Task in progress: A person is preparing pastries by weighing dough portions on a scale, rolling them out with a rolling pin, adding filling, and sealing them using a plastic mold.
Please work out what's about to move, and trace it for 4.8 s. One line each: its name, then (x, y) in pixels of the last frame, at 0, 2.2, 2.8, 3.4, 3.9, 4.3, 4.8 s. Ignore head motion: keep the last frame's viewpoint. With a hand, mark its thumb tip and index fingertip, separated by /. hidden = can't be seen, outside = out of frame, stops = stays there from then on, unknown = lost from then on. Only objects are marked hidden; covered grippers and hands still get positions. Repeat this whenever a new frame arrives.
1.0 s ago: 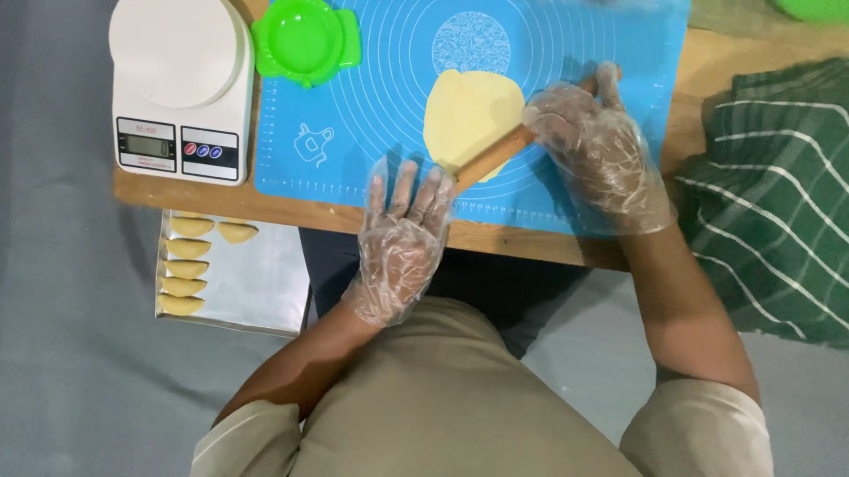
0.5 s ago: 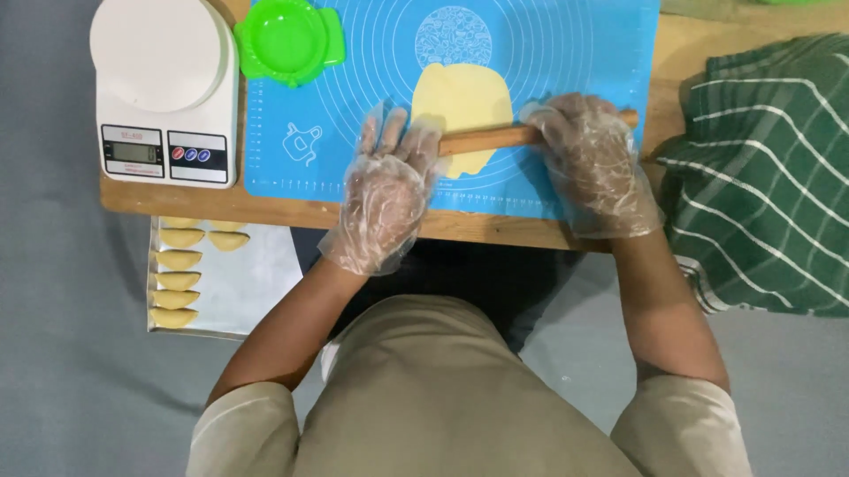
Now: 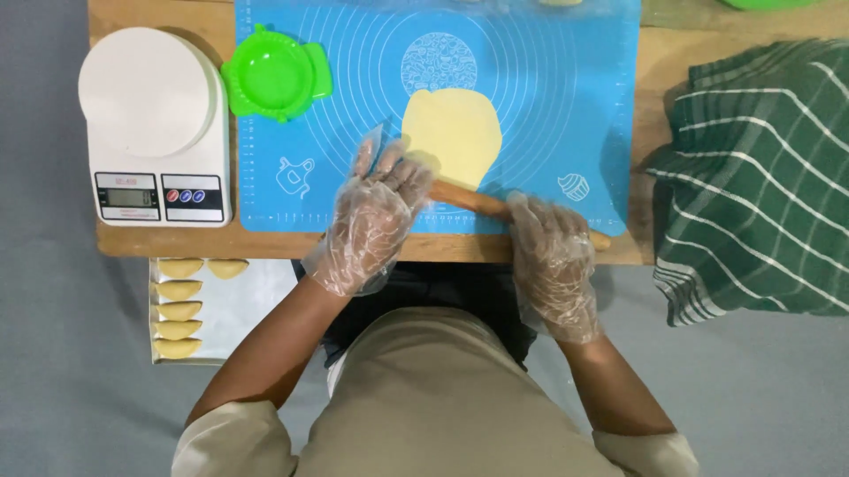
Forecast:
wooden rolling pin: (494, 208) (604, 115) (605, 122) stops
flat yellow dough sheet: (451, 139) (454, 142) (452, 158) (558, 149) (469, 112) (461, 84) (455, 82)
green plastic pastry mold: (275, 76) (275, 76) (256, 71) (435, 72) (441, 46) stops
left hand: (431, 210)/(434, 178) (415, 92)/(418, 98) (342, 99)/(313, 66) (525, 177)/(516, 94) (438, 85)/(432, 72) (428, 53)/(427, 52) (419, 50)/(424, 53)
right hand: (515, 220)/(511, 193) (569, 121)/(568, 89) (451, 119)/(457, 117) (552, 129)/(574, 124) (494, 61)/(505, 61) (491, 39)/(488, 41) (482, 33)/(486, 44)

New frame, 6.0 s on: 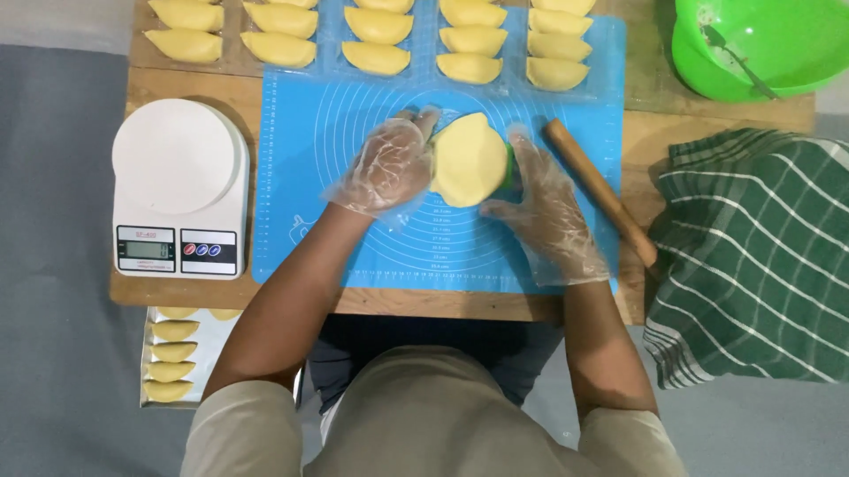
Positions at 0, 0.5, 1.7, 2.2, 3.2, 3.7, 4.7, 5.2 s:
flat yellow dough sheet: (468, 160) (460, 171) (461, 193) (444, 167) (422, 173) (427, 178) (435, 181) (427, 191)
green plastic pastry mold: (486, 164) (475, 184) (444, 262) (385, 225) (327, 303) (376, 259) (401, 246) (378, 282)
left hand: (436, 136)/(435, 122) (448, 153)/(433, 143) (442, 170)/(444, 168) (425, 177)/(419, 163) (402, 180)/(427, 188) (405, 193)/(409, 180) (406, 196)/(403, 173) (405, 192)/(419, 185)
right hand: (475, 210)/(512, 131) (500, 175)/(514, 147) (503, 160)/(506, 130) (422, 220)/(434, 190) (402, 235)/(419, 199) (409, 236)/(416, 208) (406, 252)/(417, 208) (393, 257)/(421, 216)

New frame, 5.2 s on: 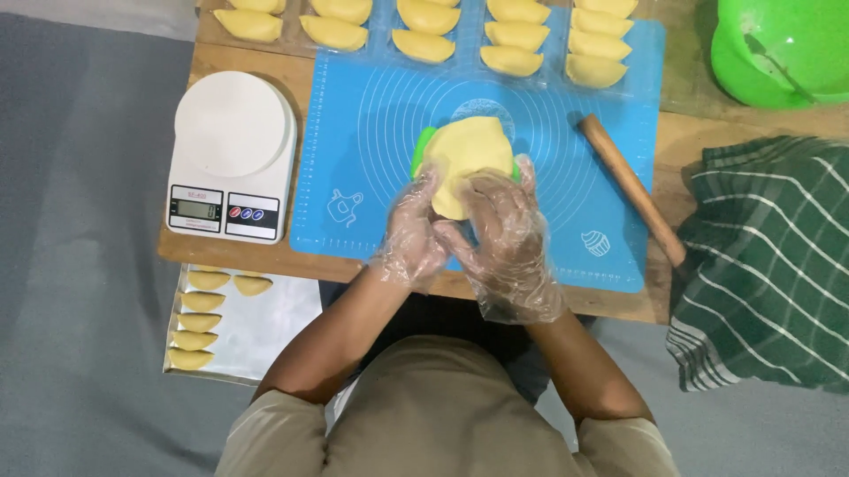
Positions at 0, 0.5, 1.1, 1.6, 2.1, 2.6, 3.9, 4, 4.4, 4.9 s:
flat yellow dough sheet: (468, 162) (473, 152) (468, 157) (473, 154) (479, 146) (473, 146) (454, 158) (457, 163) (466, 180) (472, 143)
green plastic pastry mold: (466, 162) (472, 157) (464, 161) (466, 149) (468, 146) (465, 154) (455, 165) (459, 168) (467, 181) (473, 146)
left hand: (447, 161)/(458, 160) (449, 160)/(465, 157) (447, 163)/(451, 147) (443, 155)/(452, 143) (450, 159)/(466, 149) (445, 155)/(463, 153) (426, 143)/(440, 125) (429, 145)/(442, 126) (441, 178)/(450, 129) (443, 136)/(454, 103)
right hand: (431, 221)/(461, 183) (434, 215)/(465, 170) (446, 218)/(459, 176) (445, 201)/(457, 172) (436, 205)/(461, 162) (434, 200)/(453, 169) (440, 215)/(436, 182) (462, 199)/(452, 174) (468, 157)/(499, 114) (594, 74)/(611, 57)

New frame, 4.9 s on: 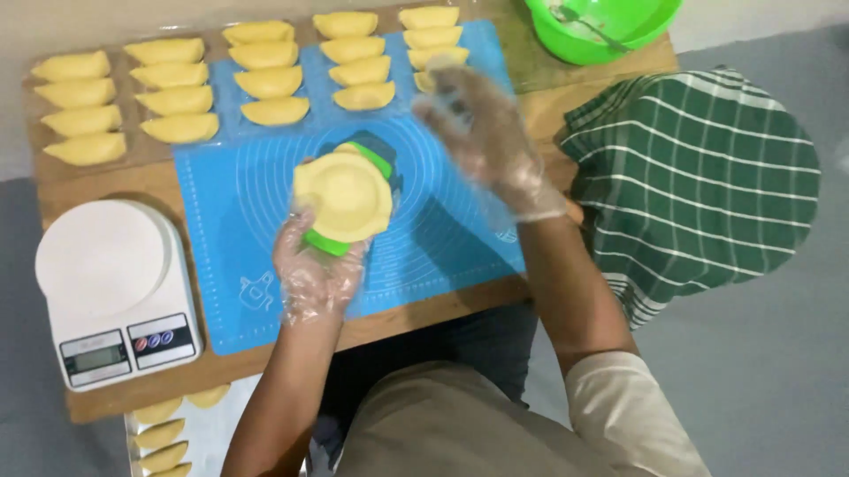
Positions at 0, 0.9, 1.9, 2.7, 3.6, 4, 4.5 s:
flat yellow dough sheet: (344, 196) (436, 72) (490, 45) (498, 49) outside outside outside
green plastic pastry mold: (346, 199) (437, 75) (491, 48) (499, 53) outside (571, 2) (565, 10)
metal spoon: (589, 28) outside outside outside outside outside outside
left hand: (310, 203)/(314, 165) (409, 49)/(420, 42) (468, 24)/(473, 17) (478, 27)/(479, 22) outside outside outside
right hand: (423, 100)/(434, 79) outside outside (567, 11)/(617, 18) outside outside outside

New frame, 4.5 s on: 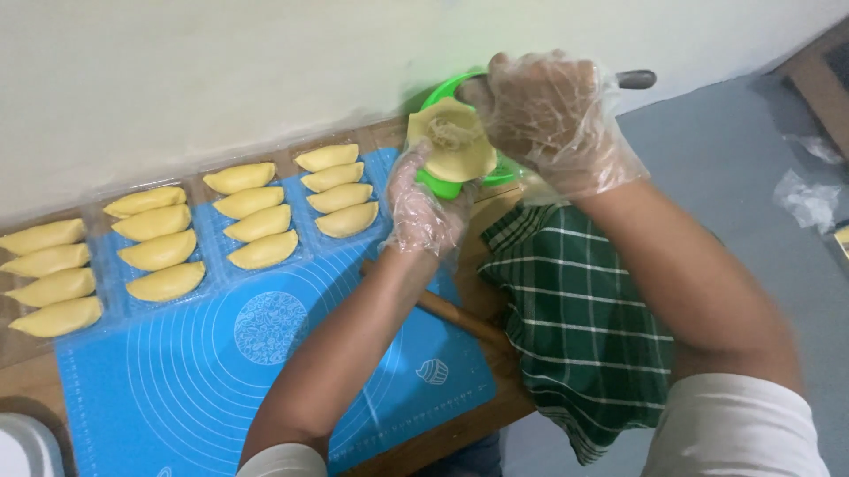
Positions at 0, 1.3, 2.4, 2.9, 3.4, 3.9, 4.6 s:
flat yellow dough sheet: (452, 140) (432, 139) (425, 142) (414, 140) (414, 149) stops
green plastic pastry mold: (448, 155) (428, 153) (422, 154) (414, 148) (413, 157) stops
metal spoon: (550, 86) (582, 60) (544, 126) hidden hidden hidden hidden
portion of shredded filling: (451, 134) (429, 134) (423, 139) (412, 136) (412, 146) stops
left hand: (422, 143)/(427, 134) (404, 143)/(410, 132) (395, 149)/(402, 136) (387, 150)/(393, 128) (380, 156)/(389, 140) (384, 158)/(388, 144) (386, 159)/(395, 144)
right hand: (487, 77)/(513, 105) (479, 67)/(530, 89) (477, 142)/(523, 159) (469, 112)/(449, 94) (459, 130)/(452, 120) (461, 111)/(463, 116) (443, 123)/(442, 124)

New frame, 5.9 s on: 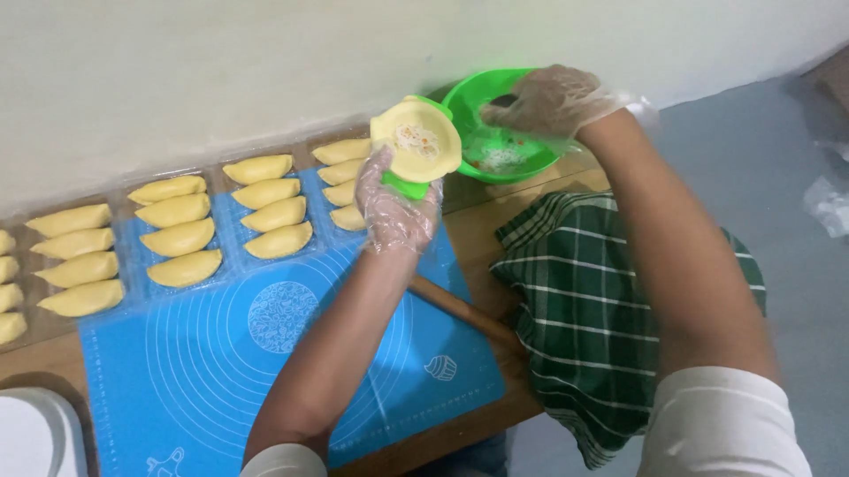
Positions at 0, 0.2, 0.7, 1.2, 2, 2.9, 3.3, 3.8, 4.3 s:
flat yellow dough sheet: (417, 140) (433, 133) (443, 136) (414, 161) (280, 293) (132, 446) (193, 403) (193, 420) hidden
green plastic pastry mold: (417, 147) (430, 142) (441, 147) (413, 167) (286, 299) (137, 451) (210, 417) (209, 421) (191, 460)
metal spoon: (564, 105) (585, 79) (547, 107) (533, 139) (502, 175) (502, 175) (502, 175) hidden hidden
portion of shredded filling: (417, 140) (432, 133) (443, 137) (413, 164) (283, 299) hidden hidden hidden hidden
left hand: (388, 145)/(394, 129) (407, 141)/(410, 124) (416, 142)/(420, 135) (370, 167)/(383, 156) (227, 314)/(253, 274) outside/(106, 424) (200, 443)/(170, 406) (214, 419)/(190, 405) (163, 420)/(167, 433)
right hand: (474, 111)/(532, 128) (485, 86)/(527, 96) (464, 108)/(510, 117) (511, 143)/(526, 126) (268, 343)/(251, 309) outside/(155, 417) (239, 385)/(241, 356) (208, 443)/(235, 388) (142, 403)/(127, 429)

